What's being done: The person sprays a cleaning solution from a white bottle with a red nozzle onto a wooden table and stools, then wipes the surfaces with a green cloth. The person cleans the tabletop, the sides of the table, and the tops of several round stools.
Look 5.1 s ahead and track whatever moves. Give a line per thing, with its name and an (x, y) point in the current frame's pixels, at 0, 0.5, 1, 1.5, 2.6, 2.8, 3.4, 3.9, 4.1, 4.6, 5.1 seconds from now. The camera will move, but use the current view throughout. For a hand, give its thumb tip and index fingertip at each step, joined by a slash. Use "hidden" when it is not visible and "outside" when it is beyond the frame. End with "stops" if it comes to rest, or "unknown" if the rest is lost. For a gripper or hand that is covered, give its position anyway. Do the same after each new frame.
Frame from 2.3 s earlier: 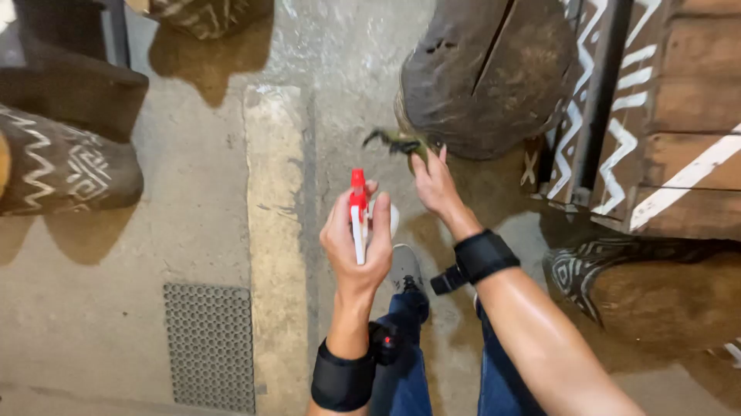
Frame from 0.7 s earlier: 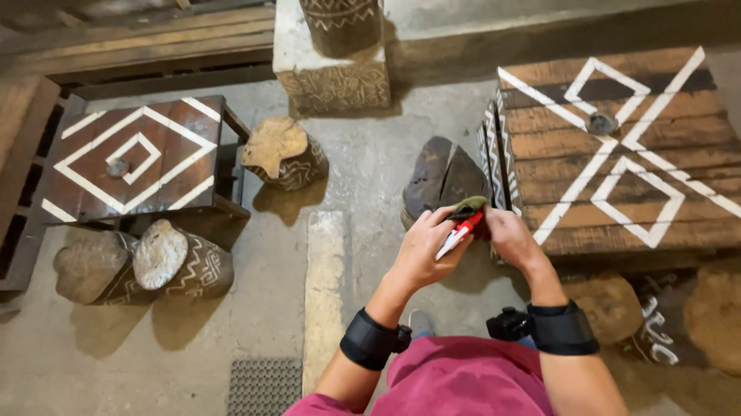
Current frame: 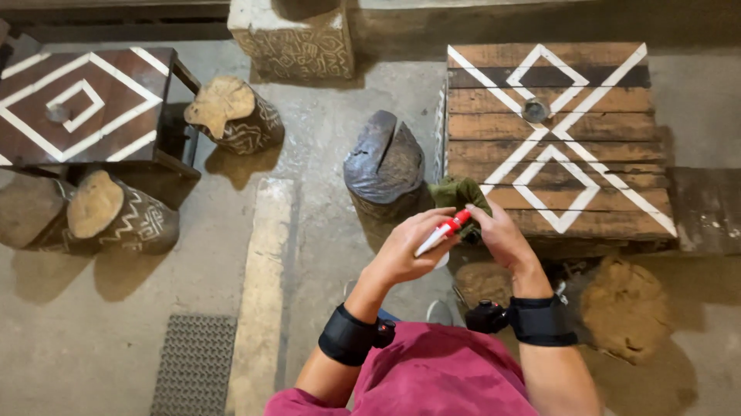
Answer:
white spray bottle with red nozzle: (441, 235) (456, 262) (454, 298) (508, 289) (557, 310) (572, 323) (627, 349) (722, 414) outside (663, 409) (583, 390)
green cloth: (460, 196) (483, 226) (493, 265) (566, 264) (632, 266) (632, 272) (667, 260) outside (731, 292) (702, 287) (665, 285)
left hand: (456, 245)/(453, 221) (474, 266)/(468, 252) (476, 303)/(473, 290) (527, 289)/(520, 277) (579, 304)/(569, 291) (595, 320)/(588, 307) (652, 342)/(643, 330) outside/(731, 387) outside (680, 392)/(673, 384) (599, 373)/(592, 364)
right hand: (470, 206)/(464, 197) (493, 233)/(483, 220) (508, 266)/(497, 249) (582, 267)/(566, 247) (646, 277)/(638, 260) (647, 280)/(633, 266) (699, 277)/(674, 288) outside/(739, 279) outside/(727, 285) (730, 290)/(696, 275) (688, 287)/(663, 270)

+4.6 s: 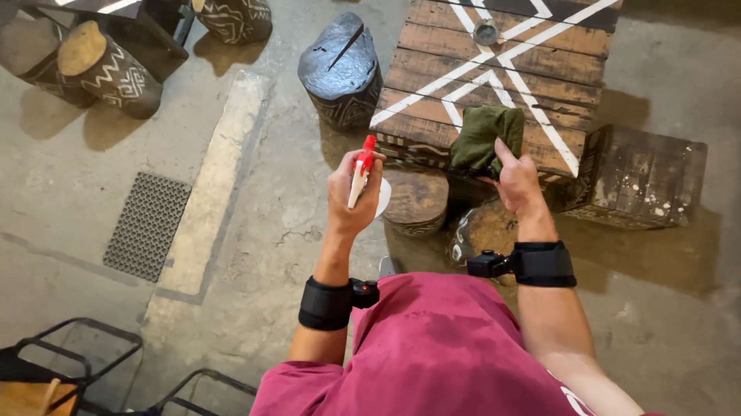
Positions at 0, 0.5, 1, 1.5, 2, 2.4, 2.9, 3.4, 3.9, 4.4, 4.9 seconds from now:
white spray bottle with red nozzle: (364, 173) (314, 153) (308, 120) (264, 87) (226, 62) (243, 35) outside outside outside (405, 35) (413, 42)
green cloth: (485, 140) (458, 135) (453, 92) (402, 77) (368, 82) (371, 60) (402, 22) (406, 21) (425, 48) (435, 67) (437, 75)
left hand: (378, 162)/(378, 157) (329, 142)/(328, 136) (322, 107)/(321, 101) (278, 77)/(277, 72) (238, 57)/(237, 52) (256, 29)/(255, 23) outside outside (364, 0)/outside (414, 34)/(409, 38) (421, 42)/(413, 46)
right hand: (499, 139)/(489, 133) (469, 134)/(464, 124) (465, 90)/(460, 80) (411, 74)/(408, 67) (374, 80)/(376, 74) (377, 57)/(381, 49) (406, 23)/(409, 22) (409, 20)/(410, 22) (430, 49)/(433, 50) (439, 70)/(443, 68) (440, 78)/(441, 77)

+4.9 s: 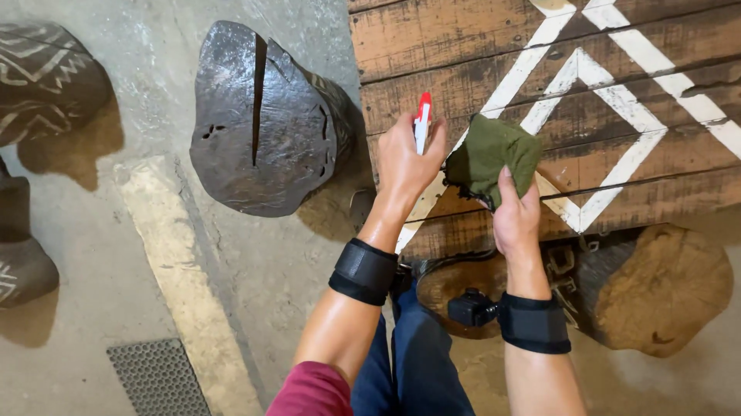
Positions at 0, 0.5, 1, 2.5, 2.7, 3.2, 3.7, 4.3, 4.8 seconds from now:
white spray bottle with red nozzle: (423, 122) (427, 119) (456, 106) (379, 102) (374, 96) (343, 112) (328, 126) (355, 114) (346, 129)
green cloth: (492, 157) (501, 146) (526, 116) outside outside (449, 7) (376, 16) (485, 21) (449, 41)
left hand: (443, 121)/(424, 127) (449, 117)/(428, 132) (482, 106)/(450, 119) (404, 84)/(394, 105) (399, 77)/(392, 95) (364, 92)/(362, 103) (348, 105)/(346, 116) (379, 96)/(374, 106) (368, 110)/(361, 118)
right hand: (506, 170)/(500, 153) (514, 158)/(513, 138) (535, 128)/(536, 109) outside (487, 8)/outside (414, 34)/outside (357, 63)/(341, 21) (454, 42)/(467, 4) (408, 74)/(419, 31)

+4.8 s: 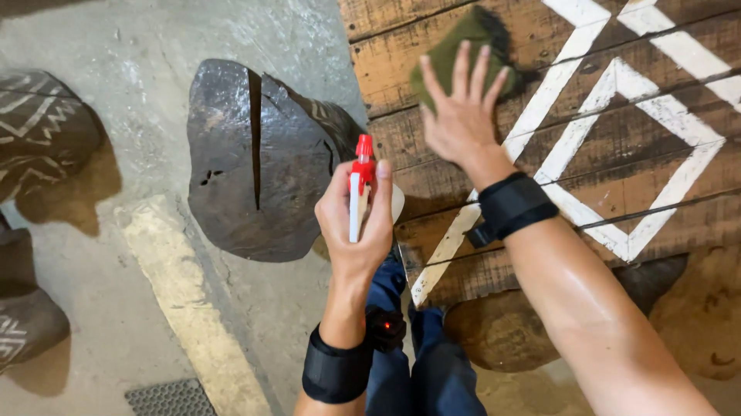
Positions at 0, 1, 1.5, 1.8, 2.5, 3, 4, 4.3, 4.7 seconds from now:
white spray bottle with red nozzle: (361, 187) (390, 203) (351, 232) (362, 221) (404, 232) (358, 267) (416, 262) (446, 275) (411, 290)
green cloth: (465, 60) (532, 75) (481, 88) (403, 130) (548, 104) (461, 137) (506, 145) (579, 127) (481, 149)
left hand: (386, 164)/(378, 172) (416, 183)/(405, 184) (372, 213)/(367, 214) (384, 202)/(375, 201) (431, 215)/(420, 215) (379, 250)/(372, 245) (441, 246)/(428, 243) (465, 257)/(458, 255) (429, 273)/(423, 271)
right hand: (421, 101)/(429, 52) (502, 109)/(517, 66) (439, 114)/(451, 62) (367, 177)/(359, 135) (514, 129)/(539, 86) (417, 168)/(426, 124) (477, 172)/(484, 132) (540, 153)/(558, 111) (441, 183)/(446, 142)

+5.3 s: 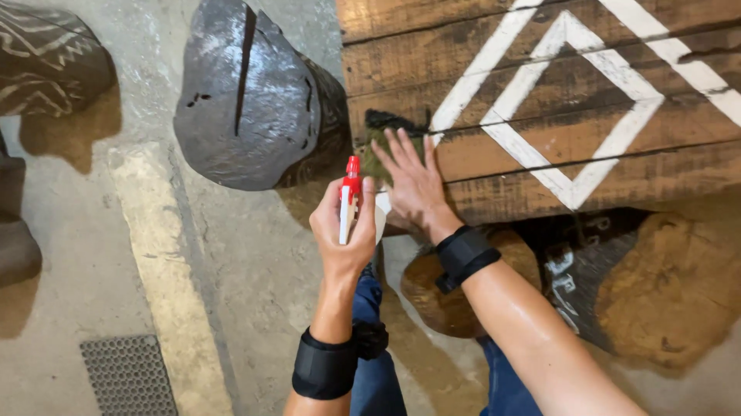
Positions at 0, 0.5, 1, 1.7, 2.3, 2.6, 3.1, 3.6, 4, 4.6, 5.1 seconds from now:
white spray bottle with red nozzle: (351, 200) (397, 224) (344, 224) (341, 259) (412, 291) (392, 296) (318, 303) (304, 352) outside outside outside
green cloth: (390, 143) (536, 119) (437, 146) (381, 185) (501, 169) (524, 175) (399, 196) (330, 272) outside outside outside
left hand: (368, 182)/(364, 183) (413, 204)/(409, 211) (361, 203)/(357, 206) (358, 243)/(354, 244) (429, 273)/(424, 276) (406, 277)/(403, 278) (330, 287)/(329, 286) (321, 335)/(317, 332) outside outside outside
right hand: (381, 182)/(374, 142) (508, 144)/(523, 107) (406, 183)/(410, 143) (379, 236)/(360, 201) (480, 202)/(484, 166) (487, 204)/(504, 170) (372, 237)/(367, 200) (343, 271)/(335, 257) outside/(424, 375) outside outside

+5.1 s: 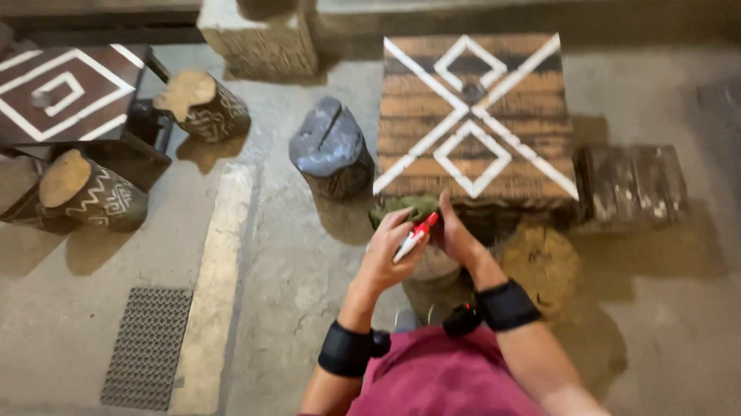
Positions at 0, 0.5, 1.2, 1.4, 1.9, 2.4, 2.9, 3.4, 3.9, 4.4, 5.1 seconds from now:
white spray bottle with red nozzle: (415, 238) (417, 236) (438, 177) (447, 174) (444, 179) (417, 244) (429, 288) (471, 312) (437, 293) (424, 284) (422, 286)
green cloth: (405, 210) (453, 188) (489, 163) (491, 162) (506, 152) (502, 197) (512, 229) (517, 251) (478, 248) (462, 256) (456, 256)
left hand: (425, 242)/(417, 229) (430, 242)/(431, 224) (450, 170)/(445, 159) (460, 166)/(453, 156) (458, 168)/(454, 161) (432, 232)/(426, 225) (443, 276)/(436, 270) (484, 300)/(474, 294) (446, 288)/(438, 287) (431, 278)/(425, 282) (428, 280)/(422, 288)
right hand: (445, 196)/(411, 212) (467, 189)/(454, 185) (502, 158)/(493, 167) (505, 159)/(499, 171) (521, 147)/(503, 153) (519, 195)/(495, 191) (528, 225)/(505, 223) (534, 248)/(514, 243) (489, 249)/(478, 243) (470, 259)/(466, 251) (459, 260)/(457, 253)

